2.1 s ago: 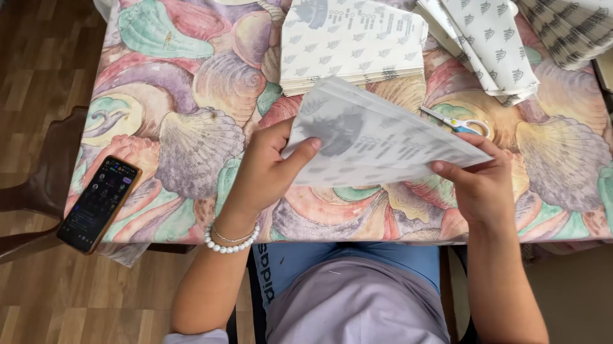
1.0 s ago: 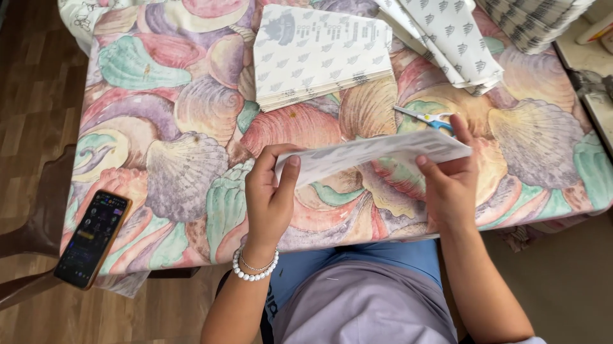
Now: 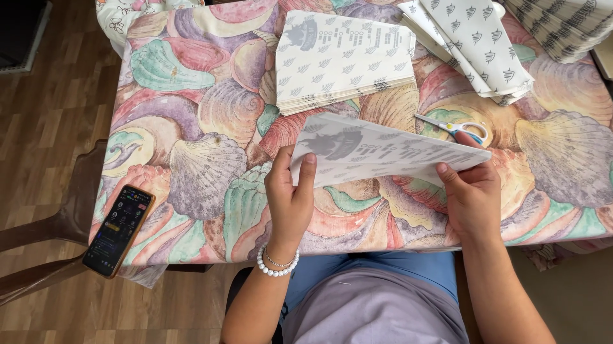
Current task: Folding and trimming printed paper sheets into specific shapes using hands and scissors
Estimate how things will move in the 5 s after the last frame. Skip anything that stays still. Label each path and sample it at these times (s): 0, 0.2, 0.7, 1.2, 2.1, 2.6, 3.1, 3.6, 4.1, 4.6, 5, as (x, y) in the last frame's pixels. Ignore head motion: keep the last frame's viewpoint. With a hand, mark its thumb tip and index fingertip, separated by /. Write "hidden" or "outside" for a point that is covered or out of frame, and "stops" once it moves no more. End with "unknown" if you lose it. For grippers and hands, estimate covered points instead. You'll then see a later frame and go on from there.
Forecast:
thin bunch of white leaf-printed paper sheets: (378, 153) (380, 153) (380, 152) (375, 154) (379, 193) (377, 194) (377, 201) (374, 205) (371, 178) (383, 177) (379, 177)
left hand: (309, 156)/(311, 153) (309, 157)/(311, 156) (306, 156)/(310, 162) (308, 157)/(310, 162) (321, 192)/(319, 179) (319, 193)/(324, 191) (310, 176)/(309, 159) (318, 164)/(323, 161) (326, 178)/(328, 172) (320, 179)/(318, 168) (309, 181)/(306, 172)
right hand: (440, 165)/(463, 135) (441, 166)/(458, 136) (438, 166)/(459, 133) (416, 148)/(431, 128) (390, 146)/(389, 150) (387, 145)/(384, 149) (370, 151)/(370, 153) (358, 153)/(357, 152) (395, 140)/(399, 144) (445, 191)/(477, 144) (443, 182)/(485, 144)

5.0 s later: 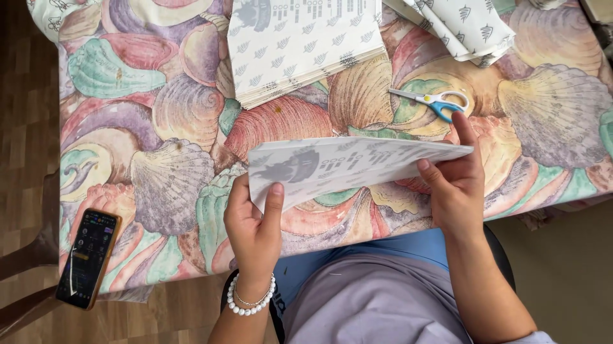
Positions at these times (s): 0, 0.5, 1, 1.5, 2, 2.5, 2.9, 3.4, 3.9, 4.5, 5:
thin bunch of white leaf-printed paper sheets: (352, 166) (348, 168) (346, 172) (340, 171) (350, 171) (336, 182) (356, 209) (353, 199) stops
left hand: (274, 184)/(271, 173) (274, 193)/(273, 183) (265, 199)/(266, 180) (267, 197)/(264, 187) (269, 198)/(257, 184) (270, 205)/(274, 200) (267, 169)/(258, 141) (287, 158)/(290, 158) (281, 161)/(281, 168) (284, 159)/(290, 160) (288, 158)/(292, 155)
right hand: (424, 161)/(465, 114) (421, 165)/(450, 122) (429, 160)/(437, 148) (423, 158)/(422, 136) (433, 153)/(468, 110) (369, 144)/(366, 151) (337, 149)/(336, 153) (331, 148)/(336, 148) (366, 147)/(364, 147) (416, 139)/(413, 142) (415, 146)/(426, 152)

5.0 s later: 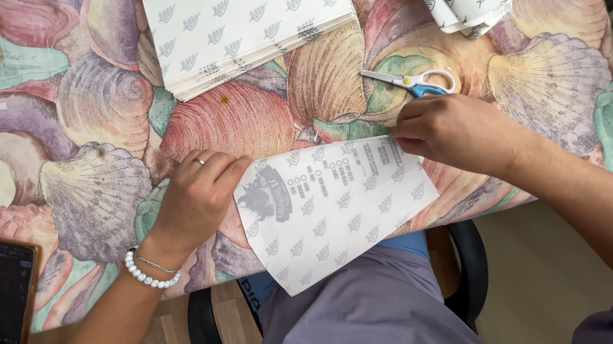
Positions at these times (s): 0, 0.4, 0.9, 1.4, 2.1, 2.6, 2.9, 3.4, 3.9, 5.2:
thin bunch of white leaf-printed paper sheets: (328, 205) (332, 209) (332, 211) (333, 210) (330, 212) (335, 213) (338, 212) stops
left hand: (243, 164)/(248, 159) (245, 172)/(254, 167) (252, 169)/(246, 175) (250, 171)/(250, 169) (226, 185)/(236, 171) (238, 180)/(254, 165) (255, 189)/(269, 163) (256, 182)/(278, 161) (231, 193)/(258, 167) (266, 199)/(289, 160)
right hand: (396, 137)/(409, 144) (411, 143)/(400, 144) (428, 137)/(370, 135) (410, 147)/(350, 143) (405, 147)/(336, 145) (396, 150)/(338, 145) (395, 150)/(338, 145) (399, 151)/(340, 146) (399, 149)/(341, 146) (409, 149)/(377, 138)

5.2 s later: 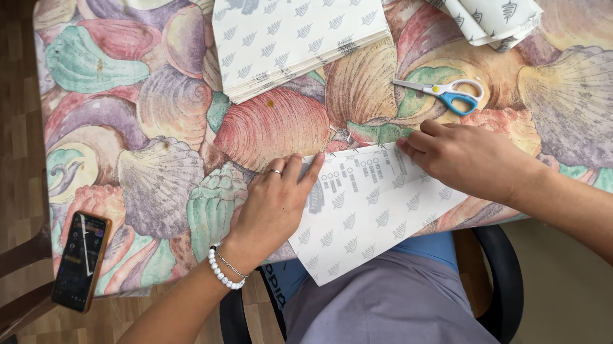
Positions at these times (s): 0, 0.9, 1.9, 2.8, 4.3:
thin bunch of white leaf-printed paper sheets: (366, 206) (367, 206) (363, 202) (362, 202) (402, 183)
left hand: (298, 188)/(321, 153) (309, 184)/(333, 154) (335, 177)/(355, 144) (350, 176)/(366, 141) (331, 192)/(334, 176)
right hand: (434, 150)/(403, 139) (470, 154)/(405, 136) (431, 143)/(432, 144) (424, 147)/(412, 144) (412, 186)/(419, 179)

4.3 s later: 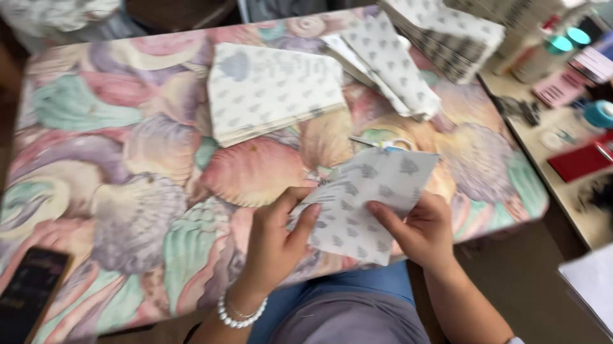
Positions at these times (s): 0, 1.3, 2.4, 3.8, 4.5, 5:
thin bunch of white leaf-printed paper sheets: (366, 203) (361, 234) (350, 200) (358, 213) (360, 214) (362, 218)
left hand: (315, 206)/(316, 196) (256, 309)/(204, 186) (272, 216)/(283, 208) (299, 254)/(302, 248) (293, 256)/(301, 252) (297, 256)/(300, 252)
right hand: (373, 209)/(377, 204) (388, 215)/(366, 186) (314, 275)/(314, 250) (341, 248)/(333, 243) (379, 240)/(369, 234) (409, 233)/(397, 228)

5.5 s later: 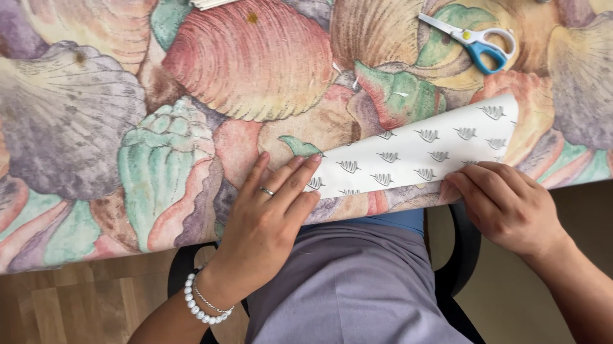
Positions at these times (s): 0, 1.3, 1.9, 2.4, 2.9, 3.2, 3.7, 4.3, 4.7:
left hand: (311, 200)/(315, 195) (319, 209)/(324, 210) (316, 206)/(323, 209) (325, 208)/(335, 201) (325, 215)/(341, 197) (329, 214)/(339, 202) (320, 209)/(331, 208) (321, 211)/(331, 208) (330, 215)/(338, 204)
right hand: (469, 189)/(454, 172) (421, 197)/(439, 189) (440, 160)/(429, 114) (462, 185)/(447, 179) (475, 188)/(467, 178) (475, 192)/(463, 178) (460, 193)/(419, 162) (492, 122)/(484, 94) (475, 187)/(457, 178)

